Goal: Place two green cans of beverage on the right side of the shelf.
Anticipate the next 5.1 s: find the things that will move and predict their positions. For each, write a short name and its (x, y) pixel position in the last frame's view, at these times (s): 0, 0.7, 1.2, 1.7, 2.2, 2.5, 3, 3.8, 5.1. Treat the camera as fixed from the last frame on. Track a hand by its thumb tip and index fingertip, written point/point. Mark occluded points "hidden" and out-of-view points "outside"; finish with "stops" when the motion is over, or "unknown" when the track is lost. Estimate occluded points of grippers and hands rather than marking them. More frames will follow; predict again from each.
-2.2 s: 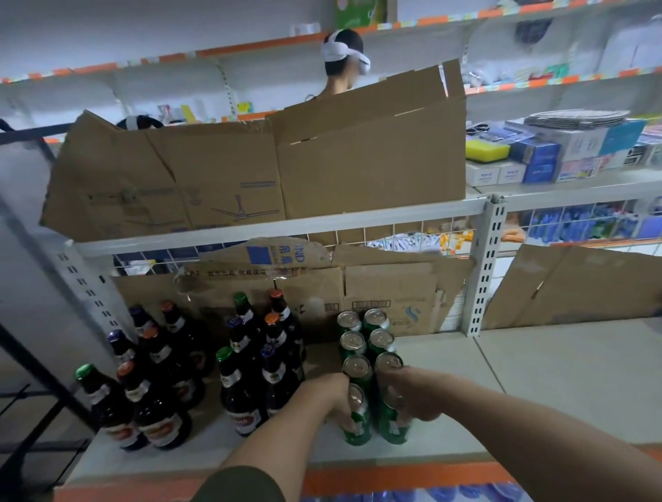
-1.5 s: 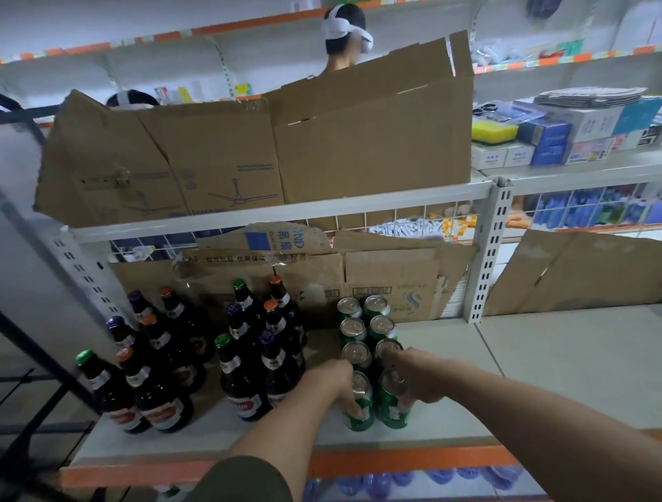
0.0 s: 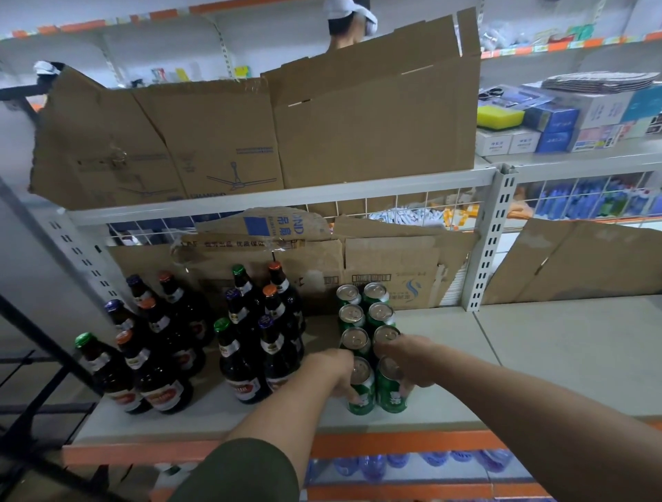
green beverage can: (360, 388) (363, 386) hidden hidden hidden hidden hidden hidden (428, 384)
green beverage can: (391, 386) (394, 384) (413, 379) stops
green beverage can: hidden hidden outside outside outside outside outside outside (491, 327)
green beverage can: hidden hidden outside outside outside outside outside outside (548, 313)
left hand: (358, 401)/(341, 373) (354, 398)/(340, 378) (517, 299)/(507, 281) outside outside outside outside outside (525, 323)/(494, 296)
right hand: (400, 389)/(379, 353) (409, 400)/(392, 339) (582, 325)/(579, 296) outside outside outside outside outside (575, 328)/(554, 292)

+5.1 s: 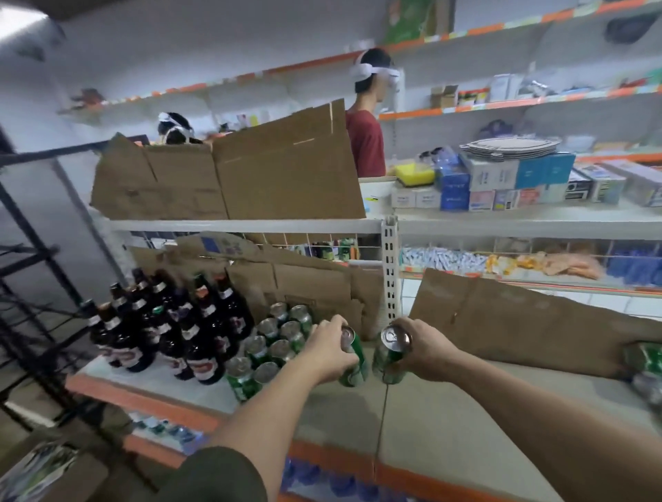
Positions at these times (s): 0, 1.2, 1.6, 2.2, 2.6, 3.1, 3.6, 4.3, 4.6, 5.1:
green beverage can: (351, 357) (341, 345) (341, 344) (340, 339) (341, 333) (342, 332) (341, 332) (341, 332) (340, 332) (337, 329)
green beverage can: (391, 354) (368, 347) (365, 346) (363, 342) (362, 338) stops
left hand: (354, 355)/(345, 328) (330, 344)/(346, 320) (335, 339)/(344, 318) (335, 342)/(347, 326) (338, 337)/(346, 316) (339, 336)/(342, 319) (338, 334)/(344, 316) (338, 335)/(346, 314) (339, 335)/(343, 316) (392, 297)/(391, 293)
right hand: (389, 368)/(387, 333) (372, 353)/(365, 326) (364, 345)/(363, 324) (367, 346)/(363, 322) (362, 342)/(360, 313) (364, 338)/(366, 317) (362, 339)/(366, 317) (363, 340)/(365, 320) (361, 342)/(367, 310) (440, 333)/(445, 320)

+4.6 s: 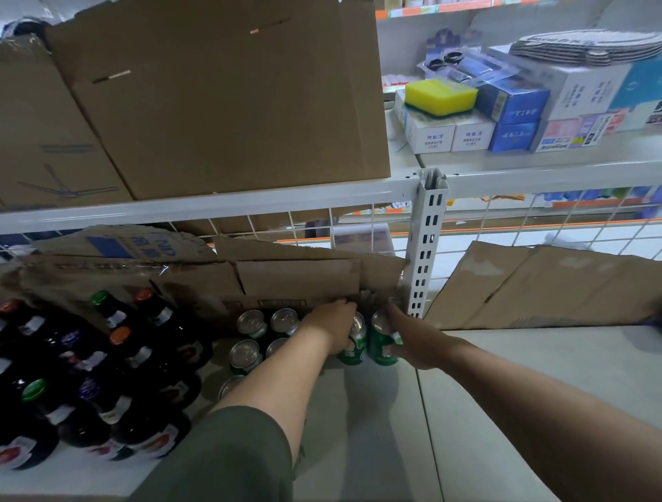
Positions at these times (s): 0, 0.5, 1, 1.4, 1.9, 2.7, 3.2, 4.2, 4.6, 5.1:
green beverage can: hidden outside outside outside outside (542, 305) (349, 404) (355, 386) (353, 382) (356, 374)
green beverage can: hidden outside outside outside outside (630, 301) (439, 382) (402, 380) (401, 376) (393, 373)
left hand: (352, 346)/(349, 315) (445, 297)/(447, 293) outside outside outside (547, 322)/(516, 267) (350, 429)/(333, 369) (336, 378)/(371, 353) (359, 395)/(338, 371) (359, 379)/(341, 363)
right hand: (386, 349)/(382, 302) (512, 334)/(511, 312) outside outside outside (659, 338)/(654, 284) (444, 404)/(436, 346) (419, 374)/(380, 354) (400, 390)/(405, 353) (389, 388)/(396, 354)

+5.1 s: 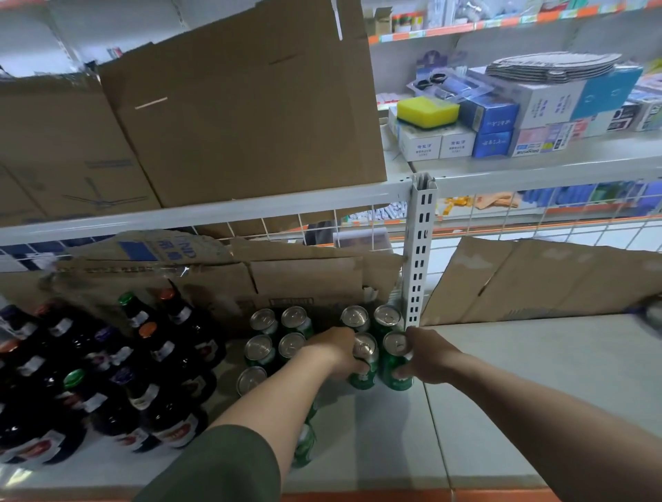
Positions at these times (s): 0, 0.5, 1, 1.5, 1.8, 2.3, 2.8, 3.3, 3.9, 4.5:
green beverage can: (362, 362) (362, 361) (361, 360) (362, 361) (361, 360) (361, 360) (360, 362) (360, 362) (375, 370) (375, 370)
left hand: (365, 367)/(348, 354) (366, 367)/(349, 353) (364, 368)/(347, 353) (364, 370)/(344, 350) (362, 369)/(344, 347) (363, 369)/(347, 348) (361, 372)/(347, 349) (364, 374)/(349, 350) (383, 313)/(404, 305) outside
right hand: (393, 373)/(398, 343) (391, 370)/(398, 337) (390, 371)/(396, 340) (391, 375)/(399, 340) (391, 375)/(398, 336) (391, 371)/(400, 338) (387, 372)/(399, 337) (401, 387)/(404, 336) (449, 344)/(450, 313) outside

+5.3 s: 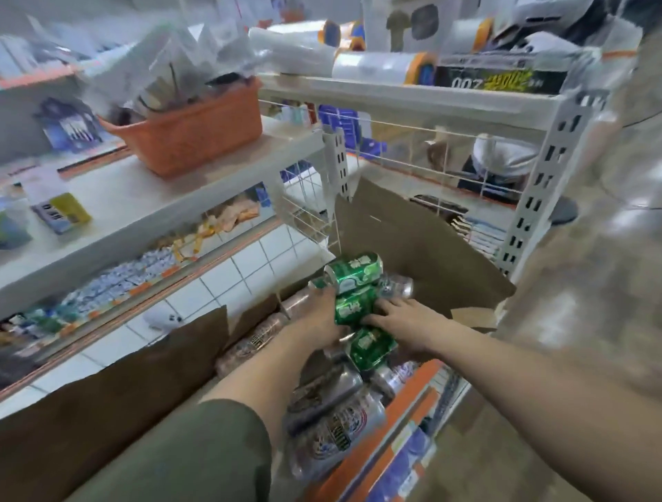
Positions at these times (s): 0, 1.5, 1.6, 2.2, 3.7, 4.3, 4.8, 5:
green beverage can: (354, 305) hidden hidden outside outside outside outside outside
green beverage can: (370, 347) outside outside outside outside outside outside outside
left hand: (356, 332)/(339, 288) outside outside outside outside outside outside outside
right hand: (392, 343)/(361, 312) outside outside outside outside outside outside outside

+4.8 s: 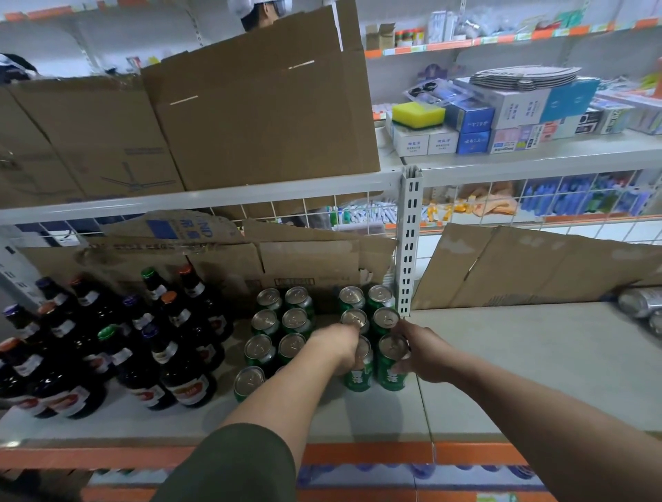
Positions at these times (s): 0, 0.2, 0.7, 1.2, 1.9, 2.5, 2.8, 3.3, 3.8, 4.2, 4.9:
green beverage can: hidden hidden hidden outside outside outside outside (571, 201) (415, 230) (405, 242) (361, 325)
green beverage can: hidden hidden hidden outside outside outside outside (589, 235) (467, 255) (464, 263) (427, 311)
left hand: (356, 360)/(351, 341) (358, 361)/(351, 339) (388, 317)/(394, 295) outside outside outside outside (519, 208)/(533, 221) (432, 204)/(393, 220) (406, 228)/(374, 227) (376, 321)/(357, 286)
right hand: (393, 370)/(390, 335) (393, 370)/(390, 337) (422, 350)/(427, 304) outside outside outside outside (545, 245)/(571, 225) (435, 254)/(460, 230) (423, 266)/(437, 233) (399, 297)/(404, 265)

